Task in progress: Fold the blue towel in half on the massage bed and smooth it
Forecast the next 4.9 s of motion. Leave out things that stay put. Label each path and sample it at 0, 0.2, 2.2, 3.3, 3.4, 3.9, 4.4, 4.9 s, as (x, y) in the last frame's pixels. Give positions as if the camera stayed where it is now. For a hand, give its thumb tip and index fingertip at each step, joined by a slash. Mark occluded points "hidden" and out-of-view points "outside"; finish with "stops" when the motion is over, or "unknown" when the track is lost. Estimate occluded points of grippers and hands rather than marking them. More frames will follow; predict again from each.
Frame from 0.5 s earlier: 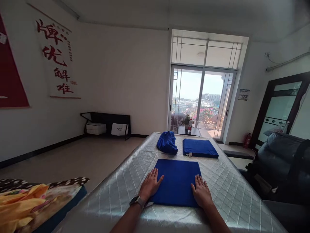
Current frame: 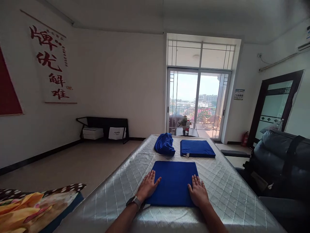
left hand: (160, 179)/(156, 173) (165, 176)/(160, 170) (158, 187)/(157, 178) (164, 198)/(155, 185) (165, 198)/(155, 184) (164, 199)/(154, 185) (161, 194)/(153, 184) (162, 195)/(151, 185)
right hand: (189, 185)/(193, 177) (189, 185)/(193, 177) (190, 196)/(193, 185) (191, 196)/(192, 185) (190, 196)/(192, 185) (186, 198)/(192, 185) (190, 191)/(194, 182) (189, 182)/(193, 174)

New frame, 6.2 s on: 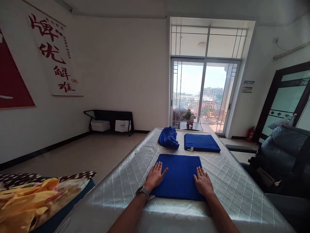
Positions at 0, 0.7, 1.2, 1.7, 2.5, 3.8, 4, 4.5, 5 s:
left hand: (167, 169)/(162, 164) (163, 169)/(157, 163) (162, 169)/(157, 163) (167, 168)/(163, 162) (180, 161)/(180, 157) (167, 157)/(164, 154) stops
right hand: (195, 176)/(197, 168) (195, 167)/(197, 161) (192, 162)/(195, 157) stops

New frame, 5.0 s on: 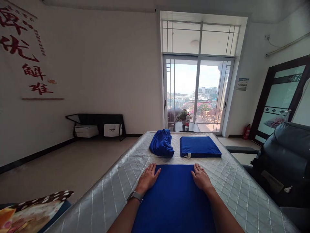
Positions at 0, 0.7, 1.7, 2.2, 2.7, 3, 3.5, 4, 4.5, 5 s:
left hand: (160, 170)/(156, 164) (159, 172)/(157, 165) (169, 168)/(160, 162) (194, 174)/(192, 167) (159, 172)/(155, 166) (160, 171)/(156, 165) (160, 172)/(155, 165) (160, 172)/(155, 165) (159, 172)/(157, 166) (186, 175)/(182, 166)

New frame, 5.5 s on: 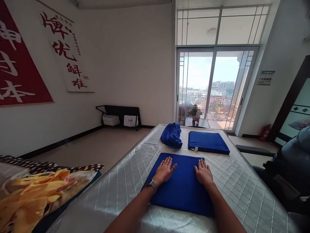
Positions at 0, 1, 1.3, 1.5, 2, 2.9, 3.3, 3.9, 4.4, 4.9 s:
left hand: (176, 166)/(172, 159) (163, 165)/(158, 159) (163, 165)/(159, 159) (169, 163)/(164, 157) (189, 182)/(187, 171) (163, 180)/(160, 168) (196, 204)/(197, 186) (157, 193)/(153, 178) unknown
right hand: (196, 167)/(200, 161) (196, 169)/(200, 161) (197, 179)/(202, 170) (197, 179)/(202, 170) (198, 179)/(202, 171) (196, 197)/(201, 184) (197, 198)/(199, 185) unknown

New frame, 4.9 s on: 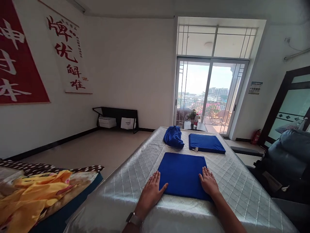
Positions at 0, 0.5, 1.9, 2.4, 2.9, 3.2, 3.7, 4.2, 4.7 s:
left hand: (168, 184)/(159, 173) (183, 178)/(178, 169) (172, 167)/(166, 161) (172, 167)/(165, 161) (172, 167)/(165, 161) (172, 167)/(165, 161) (172, 167)/(166, 160) (180, 168)/(176, 161) (198, 162)/(195, 158)
right hand: (200, 176)/(203, 169) (200, 175)/(203, 168) (200, 175)/(203, 168) (199, 175)/(203, 168) (199, 175)/(203, 168) (198, 165)/(200, 159) stops

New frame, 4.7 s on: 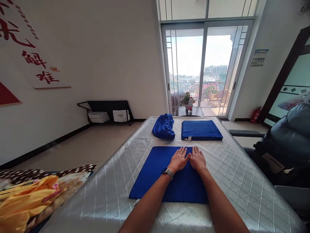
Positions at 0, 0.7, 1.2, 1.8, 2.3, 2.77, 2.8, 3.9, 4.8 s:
left hand: (190, 155)/(187, 149) (162, 152)/(158, 146) (162, 151)/(157, 147) (162, 152)/(158, 147) (162, 152)/(158, 147) (189, 161)/(188, 153) (192, 163)/(191, 155) (159, 162)/(155, 154) (184, 173)/(181, 162)

